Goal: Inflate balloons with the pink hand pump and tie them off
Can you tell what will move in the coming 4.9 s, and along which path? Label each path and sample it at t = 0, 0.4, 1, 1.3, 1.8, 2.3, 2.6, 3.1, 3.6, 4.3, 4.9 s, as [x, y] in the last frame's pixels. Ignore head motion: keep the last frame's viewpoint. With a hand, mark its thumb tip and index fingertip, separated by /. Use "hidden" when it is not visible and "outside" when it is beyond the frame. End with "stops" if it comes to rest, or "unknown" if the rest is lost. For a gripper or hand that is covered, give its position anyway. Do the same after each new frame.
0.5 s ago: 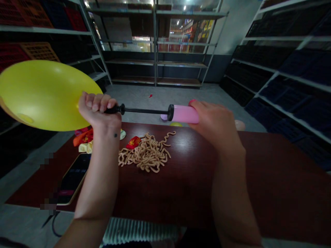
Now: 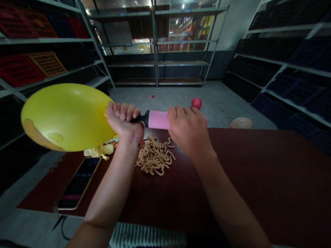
yellow balloon with cartoon print: [66, 117] [67, 106] [27, 116] [38, 108] [72, 105] [9, 112] [20, 125] [51, 117] [68, 106] [35, 120] [58, 121]
pink hand pump: [158, 120] [158, 121] [177, 116] [175, 117] [158, 122] [172, 118] [175, 118] [161, 118] [158, 118] [174, 116] [160, 120]
left hand: [110, 99]/[116, 115] [104, 95]/[109, 112] [77, 96]/[81, 112] [92, 96]/[99, 113] [110, 94]/[115, 113] [83, 90]/[91, 111] [67, 95]/[73, 112] [101, 96]/[107, 113] [107, 96]/[111, 112] [79, 98]/[83, 113] [112, 96]/[118, 115]
right hand: [175, 119]/[172, 117] [169, 124]/[168, 117] [184, 119]/[185, 109] [183, 119]/[182, 112] [170, 125]/[170, 118] [178, 125]/[181, 114] [181, 123]/[185, 113] [175, 121]/[176, 114] [170, 122]/[172, 116] [179, 121]/[185, 110] [173, 124]/[175, 118]

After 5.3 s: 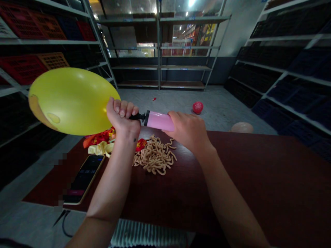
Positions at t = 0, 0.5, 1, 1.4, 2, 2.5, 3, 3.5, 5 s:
yellow balloon with cartoon print: [72, 101] [25, 121] [42, 115] [65, 116] [44, 113] [35, 118] [63, 112] [70, 100] [86, 116]
pink hand pump: [159, 121] [172, 119] [175, 118] [163, 123] [165, 121] [174, 120] [167, 120] [160, 122] [167, 126]
left hand: [113, 94]/[117, 112] [87, 94]/[91, 111] [82, 96]/[89, 112] [114, 94]/[121, 115] [99, 92]/[104, 110] [77, 95]/[85, 111] [107, 97]/[114, 113] [111, 93]/[117, 112] [134, 104]/[136, 116]
right hand: [169, 126]/[172, 119] [177, 125]/[182, 116] [183, 121]/[187, 115] [173, 127]/[176, 121] [170, 131]/[174, 119] [178, 125]/[182, 116] [177, 123]/[178, 117] [170, 125]/[173, 119] [173, 132]/[177, 126]

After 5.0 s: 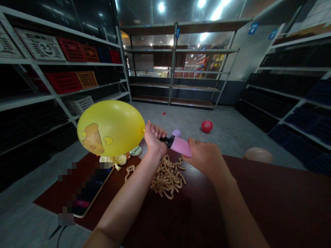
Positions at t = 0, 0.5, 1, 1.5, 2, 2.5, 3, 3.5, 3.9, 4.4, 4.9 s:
yellow balloon with cartoon print: [111, 128] [115, 125] [83, 128] [96, 122] [118, 119] [75, 131] [98, 123] [108, 130] [86, 111] [65, 132] [106, 121]
pink hand pump: [180, 145] [178, 146] [196, 149] [182, 148] [175, 143] [194, 142] [193, 141] [181, 143] [184, 141] [193, 144] [184, 143]
left hand: [151, 121]/[152, 133] [144, 119]/[143, 129] [125, 111]/[124, 126] [143, 110]/[143, 130] [142, 112]/[142, 128] [122, 111]/[122, 125] [125, 113]/[128, 127] [144, 113]/[147, 131] [128, 110]/[132, 126] [113, 108]/[119, 123] [138, 112]/[145, 130]
right hand: [186, 152]/[189, 146] [181, 155]/[186, 146] [201, 161]/[200, 152] [186, 157]/[191, 150] [179, 151]/[183, 141] [194, 152]/[199, 141] [198, 147]/[200, 138] [185, 150]/[189, 141] [188, 150]/[192, 139] [196, 152]/[200, 141] [191, 151]/[195, 142]

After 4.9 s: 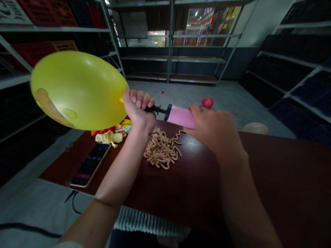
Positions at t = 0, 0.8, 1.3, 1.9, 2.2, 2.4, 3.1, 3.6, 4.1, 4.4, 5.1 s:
yellow balloon with cartoon print: [79, 90] [13, 94] [21, 84] [74, 106] [71, 78] [34, 84] [34, 82] [89, 109] [89, 87] [68, 86] [70, 94]
pink hand pump: [179, 116] [178, 114] [187, 113] [174, 117] [173, 115] [180, 115] [192, 114] [177, 118] [169, 119] [175, 118] [182, 118]
left hand: [122, 79]/[133, 102] [99, 73]/[109, 98] [83, 67]/[100, 98] [129, 78]/[135, 104] [122, 75]/[126, 101] [112, 75]/[118, 100] [97, 73]/[108, 98] [132, 82]/[137, 107] [130, 82]/[129, 100] [116, 84]/[117, 98] [122, 79]/[123, 101]
right hand: [186, 124]/[192, 115] [182, 123]/[186, 112] [191, 120]/[195, 111] [181, 124]/[185, 117] [179, 123]/[182, 113] [183, 124]/[186, 112] [196, 122]/[199, 113] [186, 123]/[190, 117] [172, 129]/[179, 121] [178, 129]/[182, 117] [188, 125]/[192, 115]

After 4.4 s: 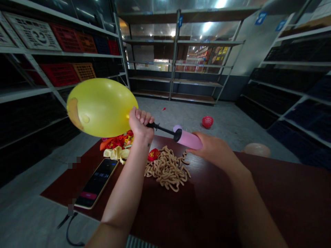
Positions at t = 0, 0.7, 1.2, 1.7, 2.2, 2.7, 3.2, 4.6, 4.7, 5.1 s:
yellow balloon with cartoon print: [101, 107] [104, 116] [120, 123] [77, 112] [97, 118] [106, 128] [113, 109] [119, 120] [114, 112] [71, 98]
pink hand pump: [187, 139] [195, 139] [186, 138] [193, 139] [202, 136] [188, 139] [187, 137] [182, 138] [180, 138] [191, 147]
left hand: [137, 106]/[138, 119] [144, 104]/[144, 122] [154, 111]/[156, 126] [141, 106]/[143, 123] [135, 108]/[138, 121] [156, 111]/[159, 127] [149, 111]/[150, 123] [152, 109]/[156, 123] [148, 108]/[152, 121] [132, 104]/[140, 116]
right hand: [189, 149]/[192, 137] [199, 146]/[202, 137] [190, 146]/[192, 137] [195, 148]/[195, 138] [204, 142]/[206, 135] [193, 145]/[196, 139] [191, 144]/[193, 136] [185, 147]/[190, 138] [182, 148]/[187, 138] [191, 154]/[196, 144]

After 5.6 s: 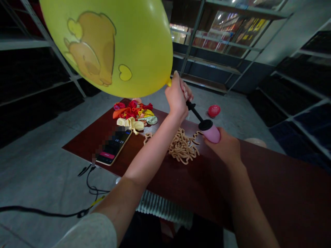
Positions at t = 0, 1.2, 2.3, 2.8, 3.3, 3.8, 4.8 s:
yellow balloon with cartoon print: [109, 41] [137, 45] [197, 22] [147, 28] [200, 44] [164, 61] [174, 50]
pink hand pump: [209, 130] [213, 132] [208, 130] [212, 133] [213, 133] [211, 132] [223, 134]
left hand: [177, 72]/[180, 90] [190, 72]/[193, 85] [205, 92]/[206, 98] [190, 67]/[190, 72] [213, 97]/[214, 107] [200, 90]/[199, 97] [210, 86]/[213, 99]
right hand: [204, 137]/[211, 131] [207, 136]/[211, 133] [202, 136]/[207, 132] [207, 138]/[210, 134] [205, 138]/[210, 137] [207, 138]/[212, 135] [231, 140]/[225, 137]

